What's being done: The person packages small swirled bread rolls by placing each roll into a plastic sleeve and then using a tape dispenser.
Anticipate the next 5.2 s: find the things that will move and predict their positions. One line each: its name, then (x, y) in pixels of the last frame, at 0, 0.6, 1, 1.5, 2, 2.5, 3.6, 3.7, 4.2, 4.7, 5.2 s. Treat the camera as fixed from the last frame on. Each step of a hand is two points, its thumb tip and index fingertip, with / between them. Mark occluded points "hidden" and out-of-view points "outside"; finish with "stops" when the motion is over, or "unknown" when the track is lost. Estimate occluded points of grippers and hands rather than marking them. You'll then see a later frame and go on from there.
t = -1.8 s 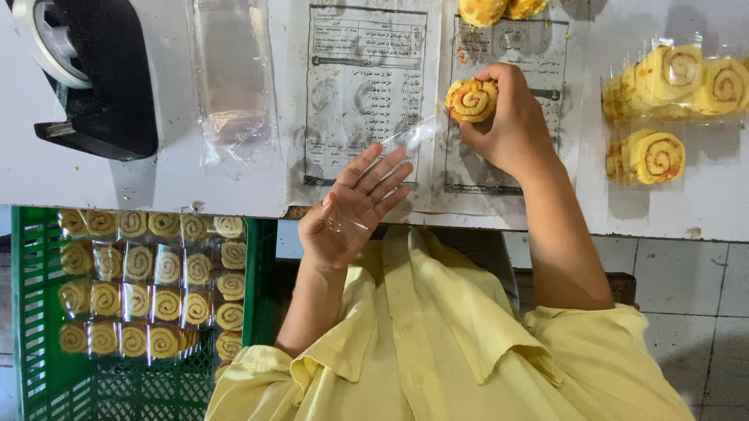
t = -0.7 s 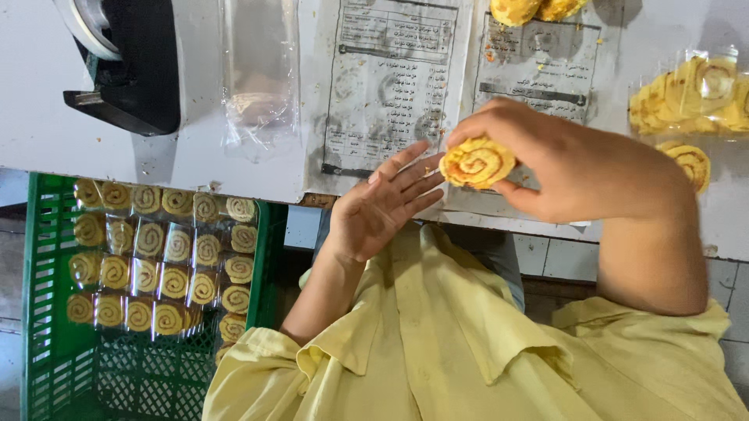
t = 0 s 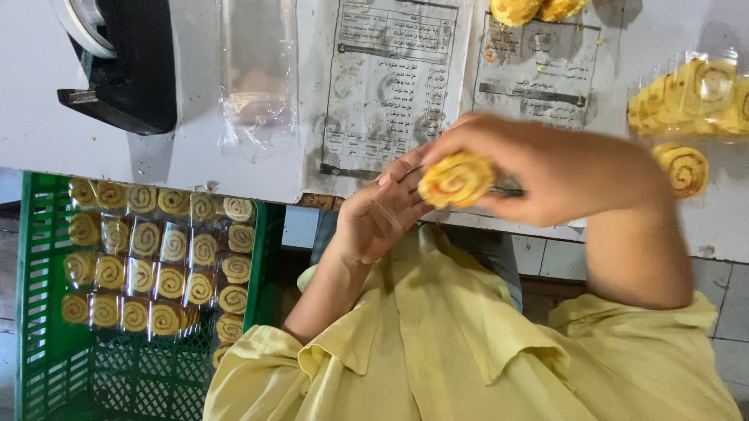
yellow swirled roll slice: (458, 179) (431, 179) (438, 188) (433, 175) (426, 170) (421, 177) (422, 196) (421, 196) (430, 204) (436, 208) (428, 200)
clear plastic wrapper: (398, 201) (412, 201) (422, 197) (421, 188) (419, 184) (421, 179) (422, 196) (421, 196) (433, 203) (437, 207) (428, 202)
left hand: (389, 180)/(421, 159) (384, 185)/(426, 152) (335, 168)/(436, 153) (378, 170)/(427, 143) (383, 179)/(414, 140) (411, 191)/(420, 148) (428, 198)/(425, 163) (429, 198)/(421, 158) (444, 214)/(430, 163) (443, 220)/(441, 168) (415, 197)/(428, 159)
right hand: (482, 203)/(430, 162) (455, 213)/(423, 150) (443, 235)/(440, 159) (432, 235)/(460, 195) (373, 226)/(404, 175) (430, 179)/(447, 127) (513, 170)/(506, 174) (489, 178)/(497, 197) (439, 231)/(453, 245) (438, 236)/(461, 249) (466, 238)/(468, 212)

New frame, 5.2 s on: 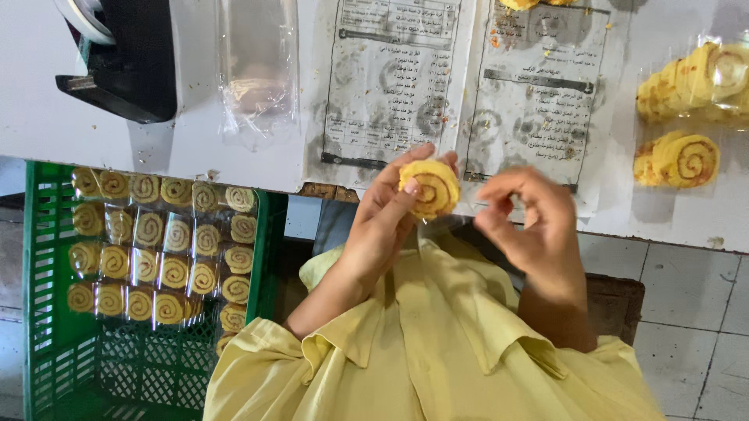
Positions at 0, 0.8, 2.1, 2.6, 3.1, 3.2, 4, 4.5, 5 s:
yellow swirled roll slice: (429, 189) (456, 220) (438, 193) (430, 190) (280, 192) (225, 208) (156, 246) (156, 248) (166, 242)
clear plastic wrapper: (429, 191) (455, 215) (439, 189) (430, 188) (280, 191) (223, 209) (154, 242) (154, 244) (164, 239)
piece of clear tape: hidden hidden hidden hidden hidden hidden (77, 71) (151, 150) (151, 123)
left hand: (416, 186)/(430, 148) (450, 227)/(453, 186) (436, 197)/(433, 174) (428, 194)/(419, 170) (279, 199)/(264, 180) (223, 217)/(208, 205) (150, 255)/(145, 238) (151, 255)/(149, 238) (165, 248)/(159, 229)
right hand: (468, 227)/(470, 201) (465, 212)/(452, 205) (457, 206)/(455, 177) (446, 203)/(454, 164) (345, 122)/(313, 87) (200, 114)/(188, 86) (71, 69)/(79, 67) (107, 102)/(137, 122) (142, 112)/(148, 120)

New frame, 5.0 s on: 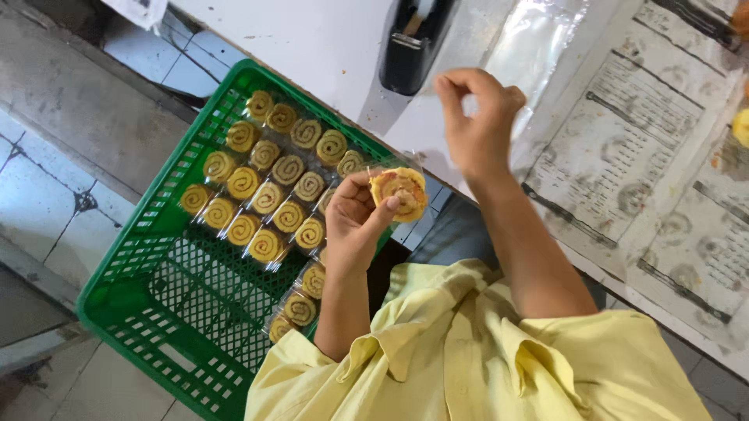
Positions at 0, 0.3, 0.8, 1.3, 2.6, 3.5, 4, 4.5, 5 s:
yellow swirled roll slice: (399, 194) (470, 196) (613, 243) (662, 297) outside outside stops
clear plastic wrapper: (399, 191) (470, 196) (614, 243) (662, 298) outside outside stops
piece of clear tape: (439, 94) (554, 170) (668, 275) (732, 330) hidden hidden hidden hidden hidden
left hand: (395, 199)/(386, 179) (477, 200)/(466, 174) (638, 256)/(636, 226) (696, 303)/(691, 280) outside outside (669, 187)/(664, 155) (631, 232)/(654, 204) (464, 152)/(500, 120)
right hand: (439, 83)/(438, 90) (558, 164)/(564, 160) (651, 278)/(734, 203) (736, 345)/outside outside outside outside/(704, 243) (687, 201)/(710, 183) (729, 225)/outside

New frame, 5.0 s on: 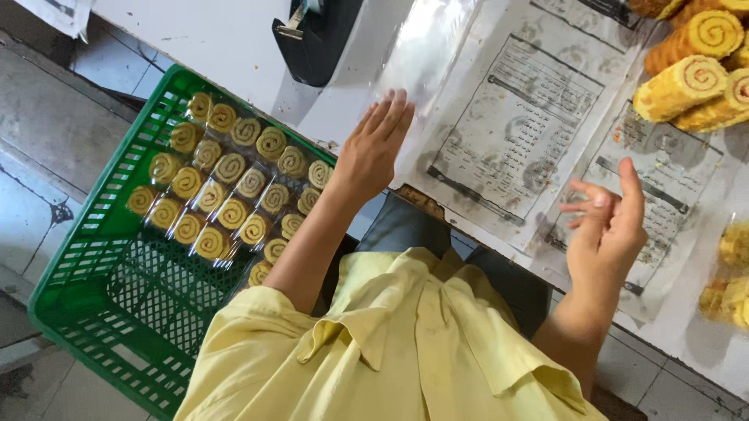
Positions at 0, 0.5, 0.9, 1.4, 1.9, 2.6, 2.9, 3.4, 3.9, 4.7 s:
yellow swirled roll slice: (738, 92) (738, 92) (738, 92) (738, 92) (738, 92) (738, 92) (738, 92) (743, 93) (738, 90) outside
stack of swirled roll slices: (707, 112) (707, 112) (707, 112) (707, 112) (707, 112) (707, 112) (707, 112) (714, 114) (713, 110) (746, 127)
clear plastic wrapper: hidden hidden (426, 78) (416, 97) (383, 141) (533, 240) (536, 252) (533, 220) (529, 222) (503, 201)
left hand: (380, 141)/(409, 109) (399, 132)/(400, 117) (396, 129)/(405, 127) (410, 138)/(388, 143) (373, 168)/(374, 164) (497, 215)/(529, 210) (530, 212)/(554, 213) (524, 197)/(541, 189) (520, 191)/(535, 185) (497, 178)/(499, 147)
right hand: (607, 196)/(626, 160) (592, 205)/(628, 172) (568, 210)/(578, 181) (546, 215)/(554, 189) (554, 224)/(551, 191) (569, 237)/(565, 227) (705, 163)/outside (675, 122)/outside (671, 121)/outside (701, 138)/outside

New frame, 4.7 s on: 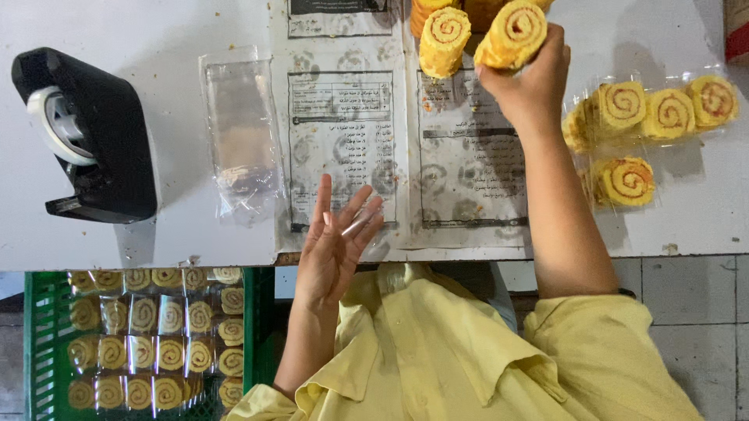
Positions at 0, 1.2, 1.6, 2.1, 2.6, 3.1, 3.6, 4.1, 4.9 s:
yellow swirled roll slice: (521, 26) (461, 138) (461, 138) (461, 138) (467, 139) (411, 213) (373, 213) (370, 213) (350, 236)
stack of swirled roll slices: (502, 49) (452, 153) stops
clear plastic wrapper: (355, 225) (407, 244) (418, 239) (353, 236) (350, 234) (377, 225) (373, 210) (369, 216) (353, 232)
left hand: (329, 215)/(327, 179) (371, 254)/(398, 219) (356, 278)/(407, 220) (339, 246)/(346, 197) (343, 252)/(354, 199) (358, 248)/(376, 191) (322, 239)/(351, 191) (339, 244)/(351, 190) (343, 243)/(338, 210)
right hand: (482, 72)/(528, 35) (444, 234)/(444, 217) (450, 234)/(460, 223) (501, 153)/(445, 130) (486, 160)/(447, 138) (390, 240)/(415, 186) (372, 244)/(397, 189) (372, 236)/(393, 197) (417, 238)/(423, 181)

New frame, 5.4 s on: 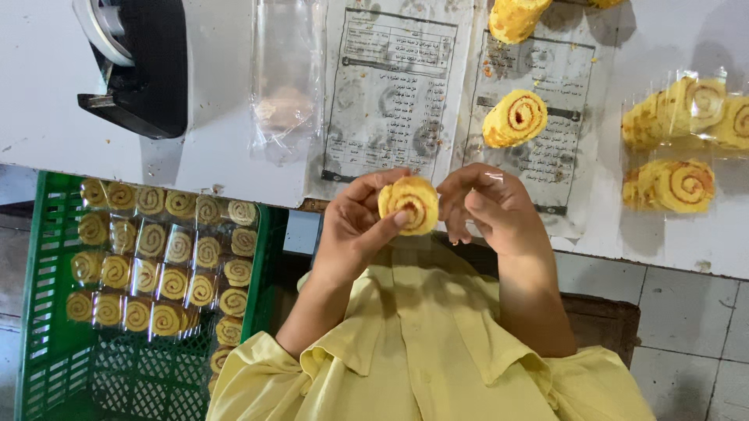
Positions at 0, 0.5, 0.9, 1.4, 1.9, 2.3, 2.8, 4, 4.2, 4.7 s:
yellow swirled roll slice: (410, 206) (421, 197) (426, 197) (411, 191) (409, 185) (405, 182) (404, 182) (410, 186) stops
clear plastic wrapper: (419, 199) (421, 196) (425, 199) (413, 191) (410, 187) (406, 181) (405, 182) (410, 185) stops
left hand: (405, 215)/(402, 177) (419, 209)/(409, 166) (415, 207)/(412, 162) (399, 199)/(400, 167) (398, 191)/(399, 158) (393, 187)/(393, 154) (390, 187)/(391, 153) (398, 193)/(401, 160) stops
right hand: (461, 201)/(440, 190) (427, 208)/(440, 174) (422, 207)/(443, 173) (467, 205)/(494, 170) (529, 189)/(589, 207) (530, 200)/(579, 178) (576, 207)/(589, 183) (605, 225)/(595, 184) (568, 209)/(598, 168) (545, 264)/(584, 234)

